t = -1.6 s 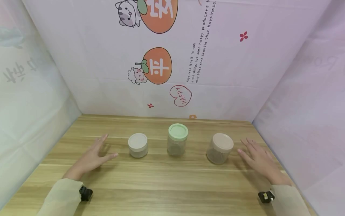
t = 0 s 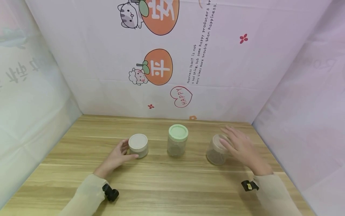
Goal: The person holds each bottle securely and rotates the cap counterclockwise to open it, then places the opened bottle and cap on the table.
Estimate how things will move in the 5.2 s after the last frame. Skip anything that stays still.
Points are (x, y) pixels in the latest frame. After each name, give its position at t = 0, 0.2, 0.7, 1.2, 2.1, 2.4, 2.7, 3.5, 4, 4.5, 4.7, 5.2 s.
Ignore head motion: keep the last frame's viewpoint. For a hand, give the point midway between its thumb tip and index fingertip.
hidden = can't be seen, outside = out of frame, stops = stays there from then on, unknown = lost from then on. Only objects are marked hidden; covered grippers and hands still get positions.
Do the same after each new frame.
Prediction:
right hand: (224, 135) (219, 133) (207, 131) (189, 132) (150, 139) (143, 139) (139, 139) (137, 140) stops

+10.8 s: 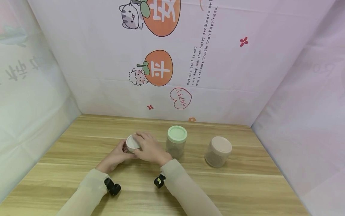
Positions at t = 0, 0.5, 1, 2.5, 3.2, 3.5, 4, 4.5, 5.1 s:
off-white round jar lid: (135, 143) (136, 142) (136, 142) (135, 141) (135, 141) (135, 141) (135, 141) (136, 144) (137, 152)
right hand: (137, 142) (137, 140) (138, 140) (134, 141) (134, 139) (134, 139) (134, 139) (135, 142) (137, 149)

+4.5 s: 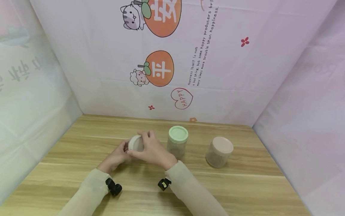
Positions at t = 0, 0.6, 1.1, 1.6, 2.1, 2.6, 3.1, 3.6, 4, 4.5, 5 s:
off-white round jar lid: (137, 144) (137, 153) (137, 165) (140, 174) (135, 175) (134, 173) stops
left hand: (138, 147) (137, 147) (139, 147) (140, 148) (140, 148) (139, 148) (138, 147) (137, 142) (141, 138) (156, 137) (173, 140)
right hand: (137, 142) (138, 149) (138, 163) (141, 174) (138, 175) (137, 173) (140, 169) (147, 159) (153, 150) (166, 141) (178, 134)

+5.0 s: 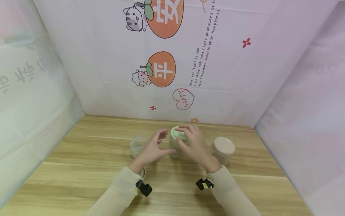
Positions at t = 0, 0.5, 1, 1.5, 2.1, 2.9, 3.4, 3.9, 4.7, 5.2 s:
left hand: (174, 140) (179, 140) stops

